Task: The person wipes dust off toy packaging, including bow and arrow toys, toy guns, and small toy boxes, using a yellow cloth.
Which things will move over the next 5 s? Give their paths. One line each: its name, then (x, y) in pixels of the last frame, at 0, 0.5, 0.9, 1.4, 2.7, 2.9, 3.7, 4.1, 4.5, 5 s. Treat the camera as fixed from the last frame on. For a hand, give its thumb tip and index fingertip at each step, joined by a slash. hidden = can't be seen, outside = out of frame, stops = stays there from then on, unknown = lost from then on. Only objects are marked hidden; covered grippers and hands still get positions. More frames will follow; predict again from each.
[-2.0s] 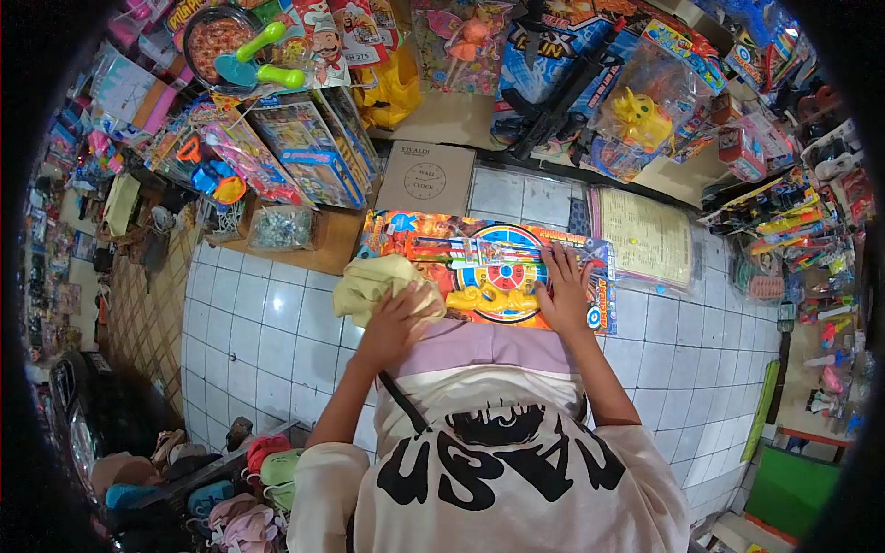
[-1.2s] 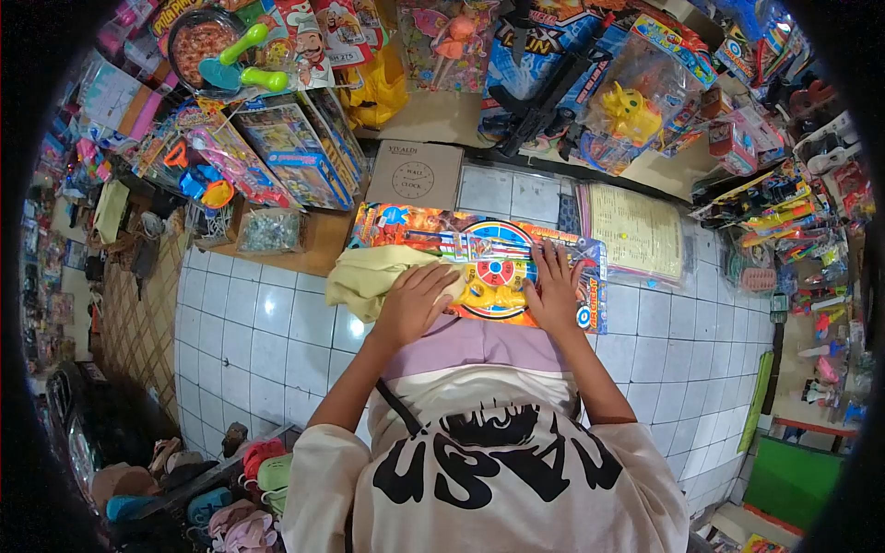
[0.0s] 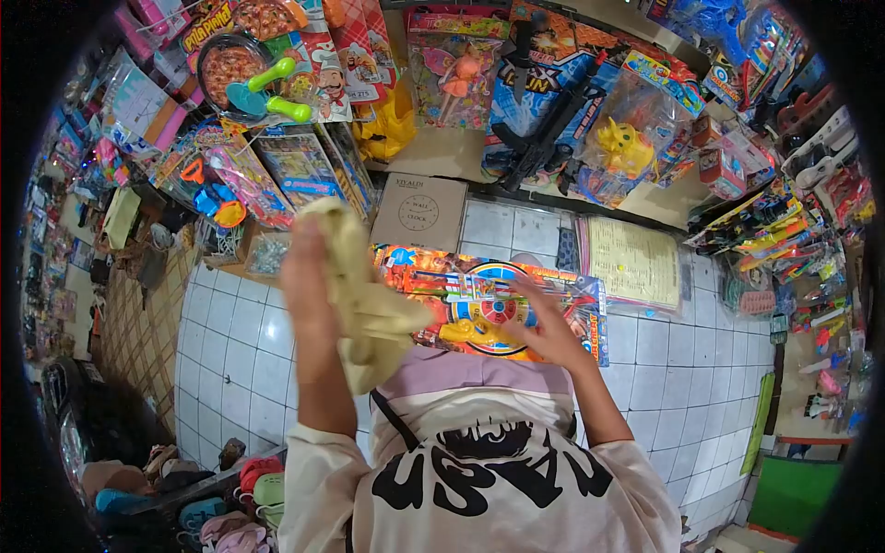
yellow cloth: (359, 297) (455, 400) (496, 336) stops
archery toy pack with yellow bow grip: (477, 303) (477, 303) (486, 303) (500, 249) (568, 101) (566, 107) (543, 137) (542, 139) (646, 103) (809, 108)
archery toy pack with blue bow grip: (754, 61) (754, 61) (754, 61) (754, 61) (769, 46) (765, 44) (806, 86) (812, 93) hidden (865, 282)
left hand: (292, 222)/(326, 218) (436, 372)/(434, 381) (372, 310)/(351, 304) (372, 234)/(370, 220) (506, 116)/(516, 113) (501, 124)/(510, 122) (464, 160)/(475, 152) (464, 164)/(474, 156) (561, 99)/(562, 88) (779, 35)/(786, 45)
right hand: (507, 329)/(512, 285) (509, 420)/(491, 371) (530, 283)/(530, 261) (542, 230)/(541, 224) (733, 95)/(720, 102) (732, 100)/(720, 100) (776, 151)/(782, 158) (779, 167)/(781, 164) (793, 195)/(796, 199) (797, 356)/(801, 362)

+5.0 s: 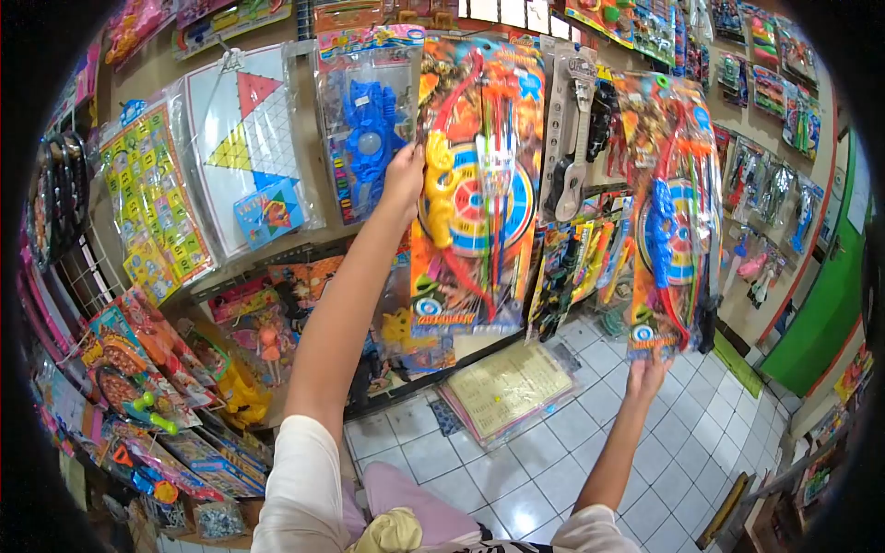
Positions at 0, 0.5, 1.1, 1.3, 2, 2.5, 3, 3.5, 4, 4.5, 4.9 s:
archery toy pack with yellow bow grip: (474, 187) (495, 140) (490, 137) (492, 136) (488, 130) (489, 130) (477, 127) (476, 128) (461, 131) (459, 126) (451, 125)
archery toy pack with blue bow grip: (669, 214) (654, 241) (655, 245) (636, 251) (335, 274) (275, 335) (267, 350) (277, 347) (275, 352) (256, 353) (243, 381)
left hand: (421, 146)/(435, 145) (447, 88)/(454, 89) (450, 108)/(454, 113) (456, 130)/(447, 128) (299, 319)/(275, 305) (242, 392)/(227, 380) (241, 403)/(234, 393) (251, 405)/(242, 399) (251, 406)/(236, 409) (246, 419)/(236, 414) (236, 443)/(225, 440)
right hand: (657, 345)/(671, 339) (656, 382)/(671, 372) (649, 388)/(663, 379) (633, 394)/(645, 384) (473, 385)/(470, 374) (481, 223)/(461, 231) (486, 195)/(502, 195) (465, 218)/(523, 188) (473, 197)/(506, 176) (471, 204)/(497, 184) (463, 198)/(482, 183)

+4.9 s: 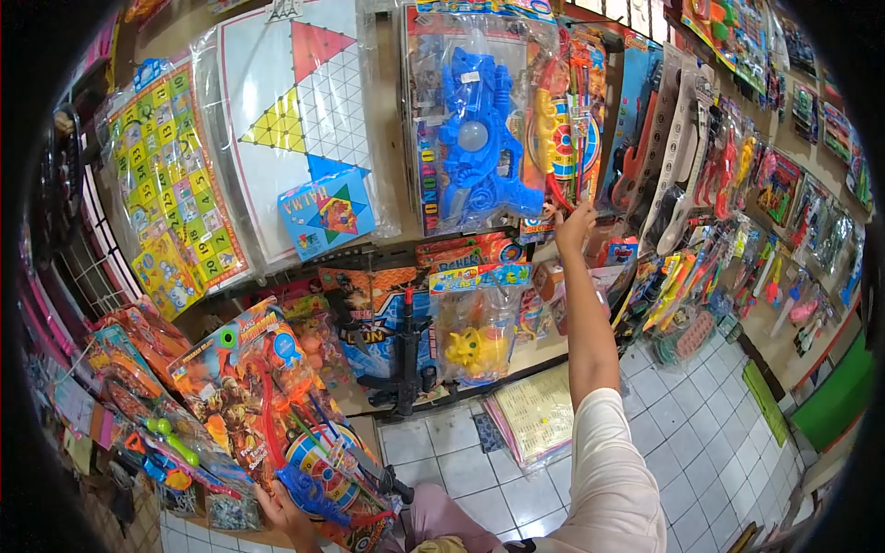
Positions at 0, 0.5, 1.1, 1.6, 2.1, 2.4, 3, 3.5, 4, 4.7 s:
yellow cloth: (441, 546) (441, 546) (441, 546) (441, 546) (441, 546) (441, 546) (441, 546) (441, 546) outside (428, 544)
archery toy pack with blue bow grip: (283, 426) (290, 419) (293, 416) (284, 420) (262, 434) (246, 451) (311, 491) (379, 540) (380, 537) outside
left hand: (269, 481)/(254, 469) (268, 473)/(249, 471) (272, 467)/(256, 462) (265, 470)/(248, 468) (243, 494)/(229, 495) (239, 511)/(226, 504) (305, 540)/(285, 525) outside outside outside
right hand: (558, 212)/(581, 198) (567, 205)/(586, 195) (564, 202)/(584, 190) (590, 258)/(618, 241) (573, 277)/(590, 259) (577, 256)/(585, 250) (465, 499)/(454, 494) (492, 505)/(486, 505) outside outside/(394, 541)

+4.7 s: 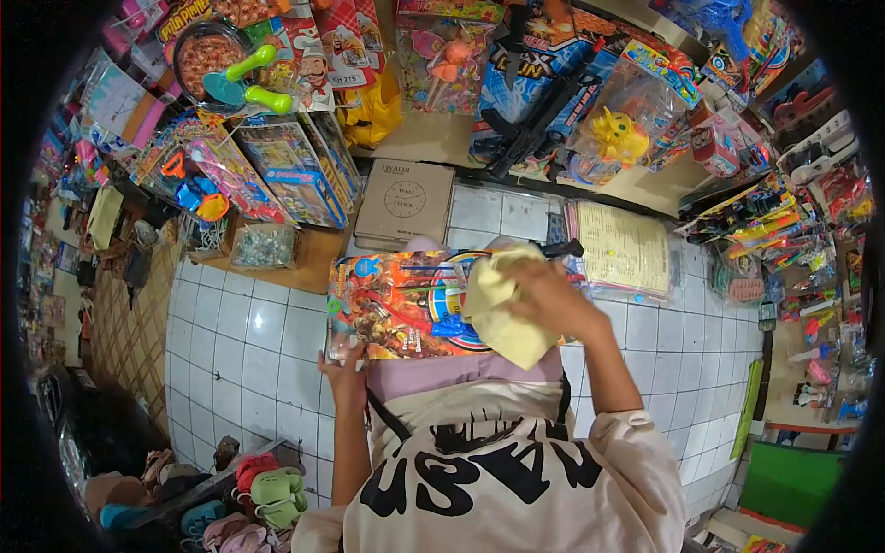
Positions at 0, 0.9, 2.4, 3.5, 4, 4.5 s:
yellow cloth: (509, 303) (462, 306) (333, 321) (362, 294) (343, 307) (344, 323)
archery toy pack with blue bow grip: (445, 304) (462, 294) (474, 294) (484, 298) (487, 299) (484, 293)
left hand: (357, 345)/(327, 344) (366, 299)/(375, 283) (317, 276)/(309, 260) (400, 273)/(389, 253) (383, 283)/(371, 264) (381, 285)/(366, 264)
right hand: (510, 307)/(504, 272) (528, 259)/(522, 246) (568, 276)/(576, 255) (541, 300)/(547, 279) (547, 282)/(551, 267) (553, 285)/(552, 263)

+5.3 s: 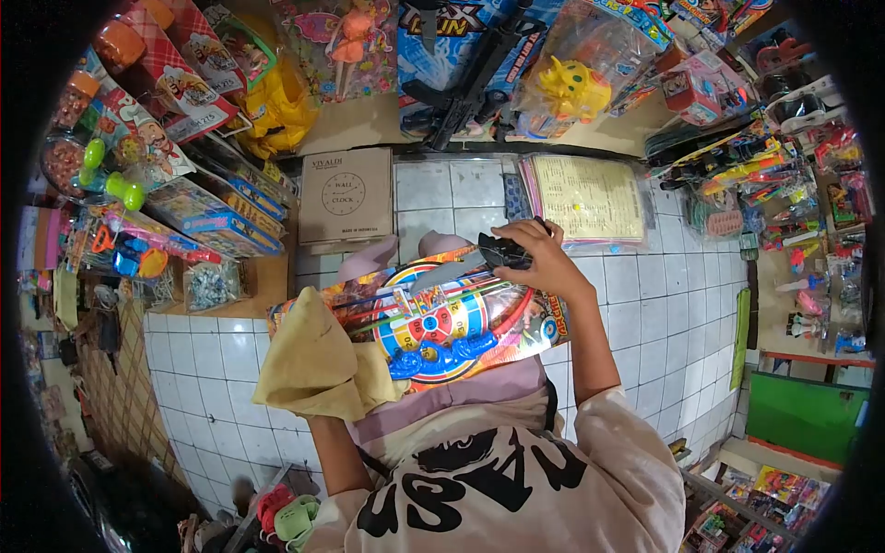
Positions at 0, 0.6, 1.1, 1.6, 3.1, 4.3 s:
yellow cloth: (318, 364) (321, 368) (322, 367) (317, 366) (337, 370) (337, 363)
left hand: (315, 344)/(290, 323) (317, 356)/(289, 334) (318, 356)/(287, 332) (320, 367)/(284, 340) (381, 375)/(382, 361) (403, 345)/(403, 323)
right hand: (500, 276)/(498, 234) (524, 261)/(513, 242) (525, 267)/(514, 246) (547, 296)/(545, 278) (502, 322)/(496, 311) (494, 325)/(494, 297)

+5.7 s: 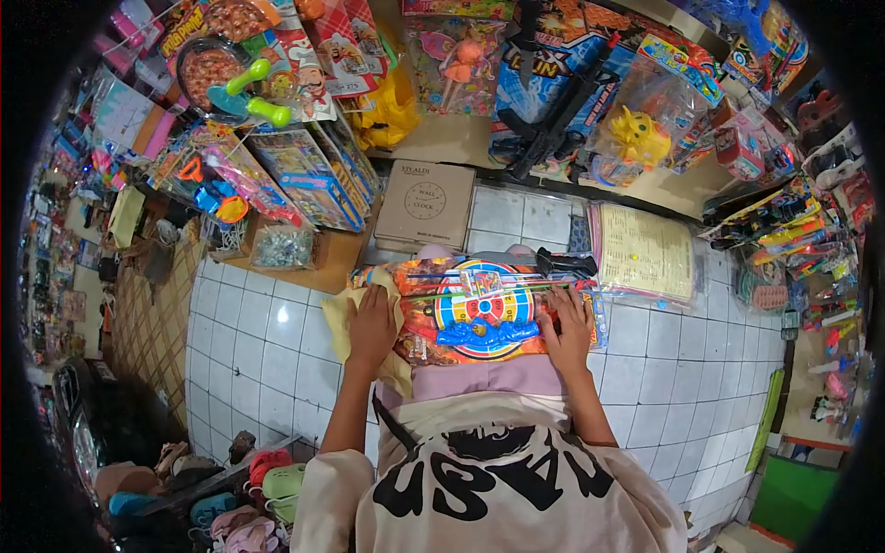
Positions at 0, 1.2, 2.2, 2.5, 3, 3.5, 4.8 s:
yellow cloth: (364, 325) (342, 333) (248, 371) (262, 353) (327, 334) (402, 312) (442, 320)
left hand: (393, 304)/(382, 288) (315, 307)/(320, 296) (205, 367)/(178, 369) (227, 345)/(196, 344) (295, 325)/(295, 312) (456, 334)/(446, 327) (511, 319)/(511, 305)
right hand: (543, 315)/(549, 297) (543, 317)/(546, 299) (545, 318)/(545, 302) (435, 344)/(427, 311) (432, 354)/(423, 325) (566, 323)/(565, 312) (581, 321)/(591, 308)

